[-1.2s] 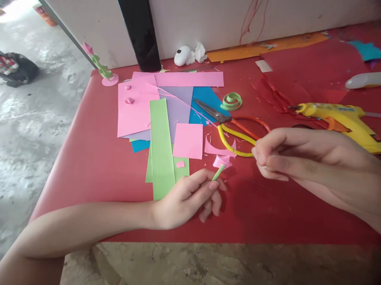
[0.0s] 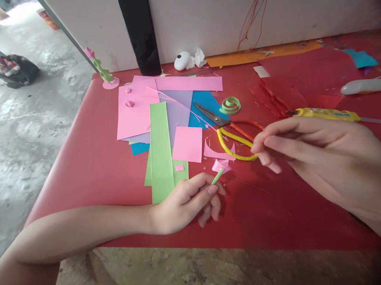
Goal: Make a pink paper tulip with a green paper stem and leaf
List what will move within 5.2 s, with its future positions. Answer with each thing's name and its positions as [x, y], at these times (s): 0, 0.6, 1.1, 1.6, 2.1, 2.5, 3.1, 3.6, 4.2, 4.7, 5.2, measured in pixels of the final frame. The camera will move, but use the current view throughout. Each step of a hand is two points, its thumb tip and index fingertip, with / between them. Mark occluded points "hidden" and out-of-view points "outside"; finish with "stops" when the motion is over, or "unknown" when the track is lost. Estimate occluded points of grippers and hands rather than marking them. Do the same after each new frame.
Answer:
right hand: [259, 138]/[257, 143] [248, 156]/[255, 137] [256, 137]/[247, 125] [254, 146]/[253, 126] [258, 133]/[246, 125] [256, 142]/[246, 119] [248, 150]/[245, 127] [264, 126]/[247, 123] [253, 139]/[250, 131] [253, 145]/[254, 128] [259, 131]/[249, 124]

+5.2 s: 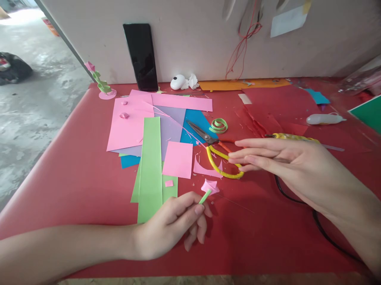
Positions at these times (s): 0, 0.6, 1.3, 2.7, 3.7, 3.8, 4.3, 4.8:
pink paper flower with green stem: [208, 192] [207, 191] [208, 176] [208, 192] [210, 202] [210, 201] [209, 198] [212, 189]
left hand: [207, 201]/[206, 219] [205, 202]/[205, 217] [208, 196]/[206, 208] [210, 208]/[204, 222] [208, 213]/[199, 234] [207, 211]/[199, 233] [207, 207]/[197, 228] [207, 195]/[206, 226]
right hand: [241, 153]/[233, 145] [251, 149]/[236, 140] [241, 165]/[229, 153] [218, 187]/[199, 174] [219, 198]/[198, 189] [220, 199]/[198, 190] [213, 199]/[197, 168] [222, 191]/[208, 167]

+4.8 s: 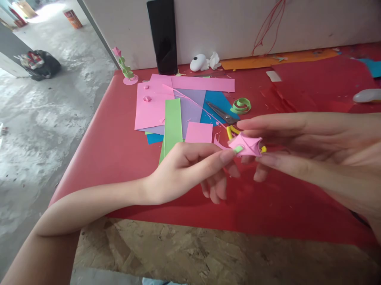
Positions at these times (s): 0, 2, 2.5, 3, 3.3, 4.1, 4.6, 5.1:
pink paper flower with green stem: [243, 147] [255, 177] [256, 183] [256, 182] [256, 182] [251, 165] [211, 123] [217, 128]
left hand: [238, 151]/[234, 179] [225, 173]/[236, 168] [226, 177]/[239, 179] [230, 176]/[236, 172] [225, 177]/[238, 179] [226, 163]/[232, 161] [211, 124]/[223, 130] [219, 136]/[228, 135]
right hand: [250, 154]/[242, 126] [256, 162]/[268, 178] [250, 179]/[254, 191] [298, 184]/[268, 173] unknown

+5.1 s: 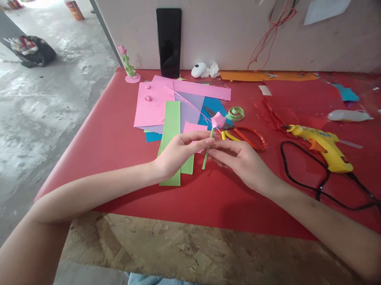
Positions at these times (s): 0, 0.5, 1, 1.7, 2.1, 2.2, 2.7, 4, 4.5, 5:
pink paper flower with green stem: [214, 131] [214, 134] [225, 125] [274, 90] [246, 103] [241, 104] [234, 105] [242, 124] [228, 138] [223, 137]
left hand: [215, 138]/[223, 138] [214, 139]/[213, 145] [196, 115]/[205, 127] [184, 125]/[190, 126] [184, 126]/[190, 128] [184, 126]/[190, 128] [205, 126]/[212, 115] [226, 156]/[217, 151] [232, 149]/[212, 147] [230, 148]/[215, 143]
right hand: [207, 151]/[200, 156] [207, 155]/[208, 162] [217, 137]/[213, 146] [265, 106]/[262, 112] [243, 112]/[239, 114] [239, 112]/[236, 115] [231, 117]/[223, 125] [226, 142]/[224, 142] [222, 153]/[216, 155] [223, 153]/[225, 163]

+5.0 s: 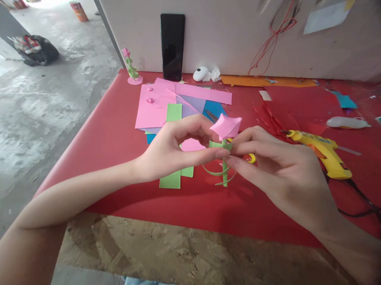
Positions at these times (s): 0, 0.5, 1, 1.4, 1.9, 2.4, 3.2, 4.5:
curled green paper strip: hidden hidden hidden [213, 161] [209, 163] [208, 164] [207, 162] [219, 167]
left hand: [232, 152]/[217, 147] [230, 151]/[222, 151] [227, 148]/[224, 147] [231, 147]/[218, 148] [223, 149]/[222, 149] [224, 149]/[223, 151] [223, 150]/[221, 152] [225, 164]/[213, 162]
right hand: [225, 157]/[227, 167] [220, 156]/[215, 164] [222, 151]/[215, 154] [220, 153]/[219, 158] [218, 154]/[213, 156] [217, 153]/[215, 160] [218, 152]/[215, 154] [311, 154]/[328, 156]

